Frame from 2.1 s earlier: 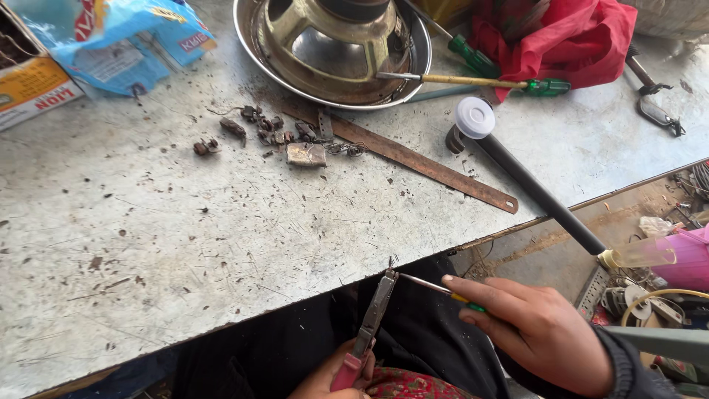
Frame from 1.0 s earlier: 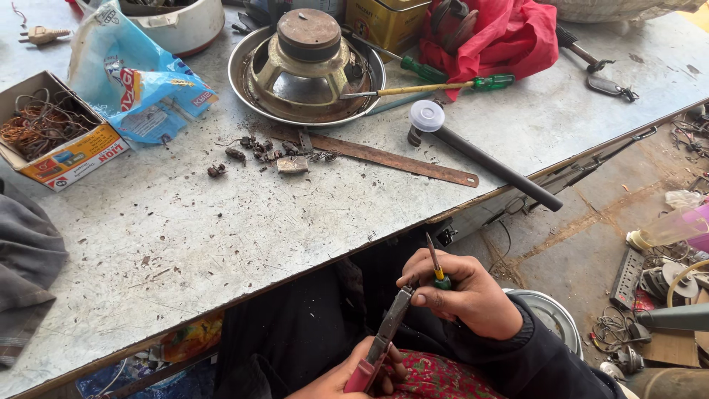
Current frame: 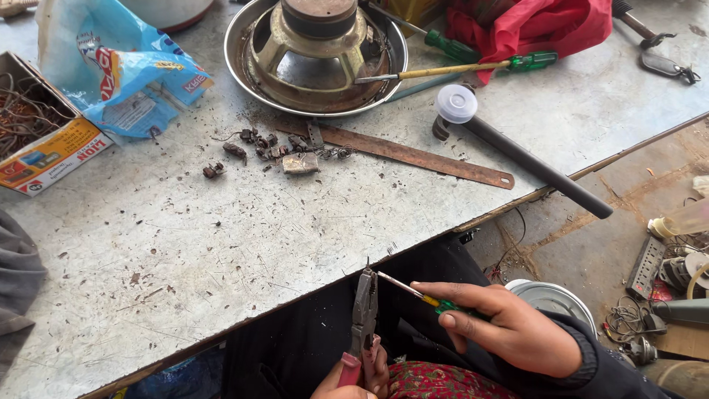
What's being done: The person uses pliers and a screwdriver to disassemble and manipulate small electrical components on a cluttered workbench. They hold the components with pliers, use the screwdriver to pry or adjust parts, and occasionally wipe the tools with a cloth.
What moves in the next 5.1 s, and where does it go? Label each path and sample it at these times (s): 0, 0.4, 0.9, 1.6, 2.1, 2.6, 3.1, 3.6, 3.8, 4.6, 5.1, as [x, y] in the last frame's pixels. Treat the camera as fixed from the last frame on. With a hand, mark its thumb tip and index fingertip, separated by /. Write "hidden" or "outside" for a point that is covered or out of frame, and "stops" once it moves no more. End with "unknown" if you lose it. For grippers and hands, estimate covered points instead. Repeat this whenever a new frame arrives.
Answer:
pliers with pink and red handles: [361, 339] [367, 345] [372, 338] [390, 351] [387, 351] [381, 342] [370, 342] [370, 344] [369, 342] [368, 341] [382, 341]
small green screwdriver with yellow collar: [432, 301] [432, 304] [439, 287] [430, 280] [414, 286] [440, 310] [427, 319] stops
tiny dark component with metal pin: [368, 267] [378, 275] [383, 272] [404, 289] [405, 291] [398, 283] [386, 282] [384, 282] [385, 280] [383, 280] [400, 282]
left hand: [371, 395]/[379, 336] [378, 394]/[382, 340] [377, 384]/[386, 339] [383, 355]/[404, 352] [383, 345]/[397, 364] [384, 353]/[395, 359] [382, 397]/[390, 340] [380, 398]/[389, 342] [380, 397]/[389, 339] [381, 396]/[388, 340] [393, 378]/[401, 337]
right hand: [444, 319]/[415, 287] [454, 300]/[423, 299] [457, 282]/[431, 288] [436, 291]/[427, 284] [453, 317]/[424, 277] [450, 324]/[438, 302] [438, 329]/[426, 315] [437, 331]/[426, 315] [438, 331]/[426, 316] [438, 325]/[412, 309] [431, 339]/[419, 299]

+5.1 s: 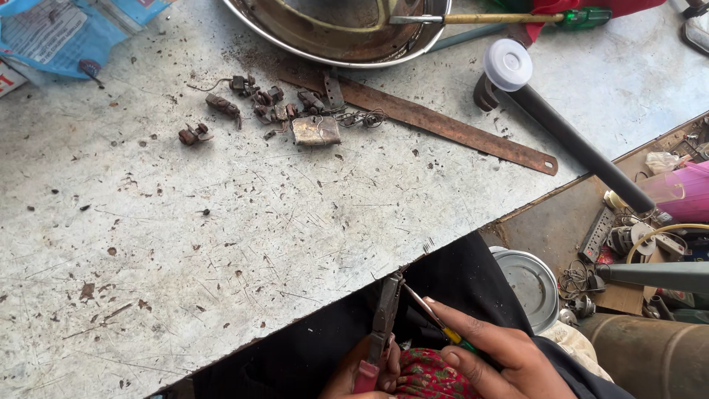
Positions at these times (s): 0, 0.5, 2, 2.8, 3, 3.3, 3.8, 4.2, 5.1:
pliers with pink and red handles: [378, 340] [378, 336] [347, 308] [100, 229] [85, 208] [65, 193] [19, 193] stops
small green screwdriver with yellow collar: [452, 334] [452, 330] [463, 159] stops
left hand: [390, 381]/[397, 333] [393, 392]/[395, 330] outside/[371, 357] [112, 358]/[10, 271] [99, 293]/outside [103, 278]/outside outside outside [261, 182]/[260, 143]
right hand: [448, 356]/[434, 307] [451, 352]/[437, 308] [425, 346]/[403, 279] [478, 258]/[464, 242] [407, 229]/[388, 214] [359, 179]/[314, 116] unknown

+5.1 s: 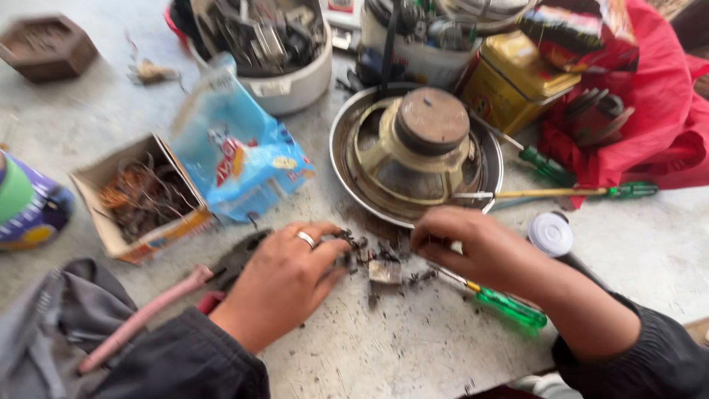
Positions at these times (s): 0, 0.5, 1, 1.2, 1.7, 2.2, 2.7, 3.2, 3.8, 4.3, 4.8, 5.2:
small component with tangled wire: [419, 277] [395, 227] [396, 251] [393, 257] [451, 100] [641, 374] hidden hidden hidden hidden [566, 348] outside
left hand: [338, 273]/[342, 245] [386, 254]/[383, 222] [374, 252]/[380, 247] [369, 248]/[378, 254] [353, 232]/[358, 201] [304, 201]/[305, 174] [314, 196]/[313, 174] [307, 193]/[307, 173] [303, 193]/[304, 171] [305, 194]/[304, 175] [300, 195]/[301, 174] [306, 228]/[296, 212]
right hand: [427, 266]/[423, 253] [411, 231]/[401, 222] [410, 249]/[397, 251] [409, 258]/[397, 256] [460, 114]/[466, 103] [652, 366]/[649, 357] [540, 333]/[533, 319] [542, 335]/[540, 329] [538, 337]/[542, 322] [529, 333]/[530, 321] [585, 352]/[576, 340] outside/[594, 382]

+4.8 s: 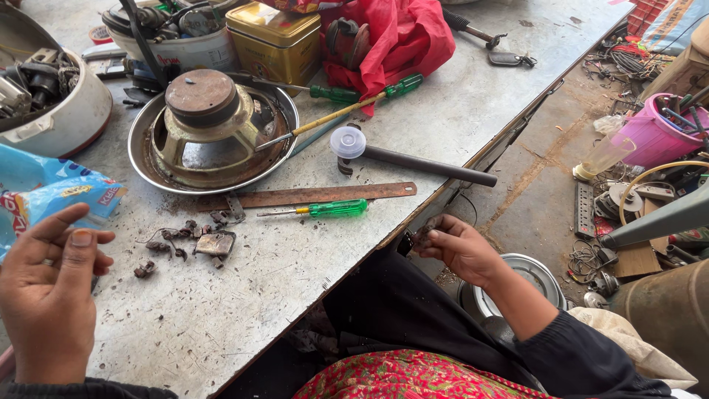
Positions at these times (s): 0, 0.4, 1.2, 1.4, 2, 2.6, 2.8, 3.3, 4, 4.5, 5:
small component with tangled wire: [419, 237] [419, 275] [324, 396] [321, 392] [316, 396] outside [319, 356] [329, 367] [341, 364] [320, 364] [324, 374]
left hand: [84, 233]/[82, 213] [88, 259]/[70, 250] outside outside [284, 387]/[299, 391] [297, 377]/[317, 391] [298, 383]/[311, 358] [333, 384]/[322, 370] [311, 372]/[321, 344] [322, 376]/[318, 358] [326, 382]/[315, 369]
right hand: [432, 233]/[425, 227] [431, 273]/[413, 249] [345, 380]/[335, 365] [342, 378]/[330, 362] [336, 385]/[318, 386] [346, 395]/[325, 391] [340, 347]/[323, 339] [339, 376]/[329, 351] [355, 367]/[349, 358] [345, 366]/[332, 348] [345, 369]/[339, 353]

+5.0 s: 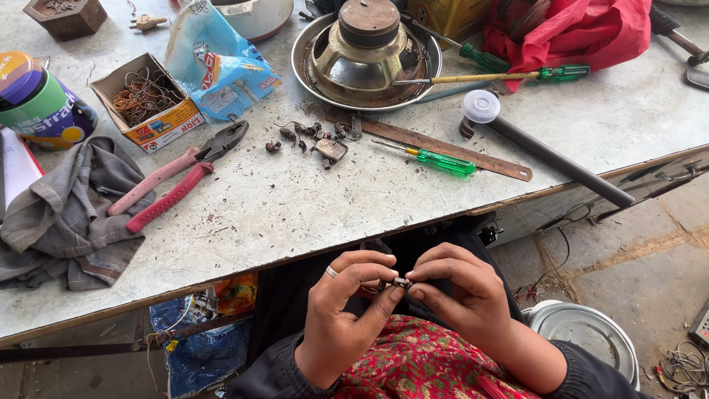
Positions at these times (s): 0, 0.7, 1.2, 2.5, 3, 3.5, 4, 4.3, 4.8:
pliers with pink and red handles: [191, 167] [191, 167] [191, 167] [196, 169] [325, 247] [436, 264] [369, 309] [361, 316] [368, 326]
small component with tangled wire: [397, 284] [394, 281] hidden hidden hidden [344, 287] [301, 290] [304, 286] [304, 284]
left hand: [398, 288]/[393, 273] [397, 287]/[394, 274] [352, 265]/[348, 257] [221, 194]/[204, 184] [264, 304]/[262, 282] [343, 298]/[341, 276] [312, 291]/[296, 283] [316, 289]/[297, 289] [316, 285]/[299, 277]
right hand: [413, 292]/[413, 276] [408, 291]/[412, 272] [410, 285]/[407, 264] [412, 310]/[408, 296] [427, 336]/[427, 249] [467, 346]/[413, 293] [427, 381]/[364, 302] [405, 387]/[355, 311] [415, 397]/[375, 386]

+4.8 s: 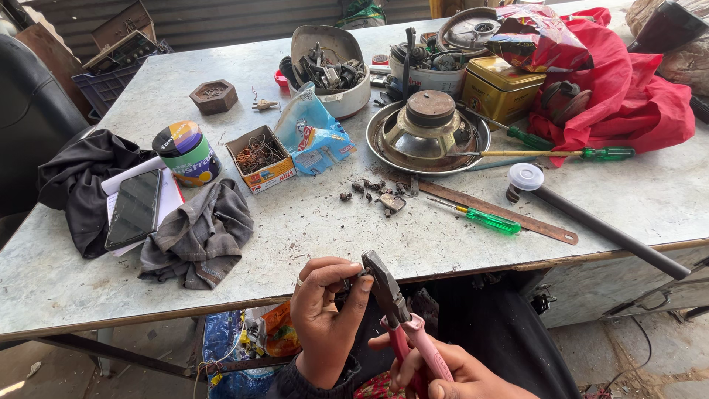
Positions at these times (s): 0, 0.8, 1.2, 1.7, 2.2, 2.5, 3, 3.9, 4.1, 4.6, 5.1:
pliers with pink and red handles: [404, 320] [409, 317] [406, 313] [410, 315] [408, 314] [406, 316] [402, 315] [411, 304] [410, 301] [396, 306] [412, 312]
grey checked cloth: [198, 236] [198, 236] [198, 236] [198, 236] [198, 236] [198, 236] [198, 236] [198, 236] [214, 225] [368, 265] [378, 262]
left hand: [367, 280]/[356, 271] [366, 279]/[358, 262] [360, 269]/[358, 263] [361, 271]/[372, 271] [360, 269]/[356, 264] [361, 269]/[351, 265] [348, 264]/[346, 268] [281, 240]/[246, 217] [222, 245]/[184, 235] [337, 255]/[332, 251] [363, 273]/[348, 248]
right hand: [440, 383]/[407, 383] [438, 382]/[421, 377] [421, 379]/[419, 373] [414, 362]/[409, 330] [443, 379]/[403, 324] [443, 380]/[402, 340] [424, 383]/[408, 368] [417, 362]/[415, 345] [417, 359]/[411, 337] [410, 362]/[403, 350] [418, 360]/[399, 329]

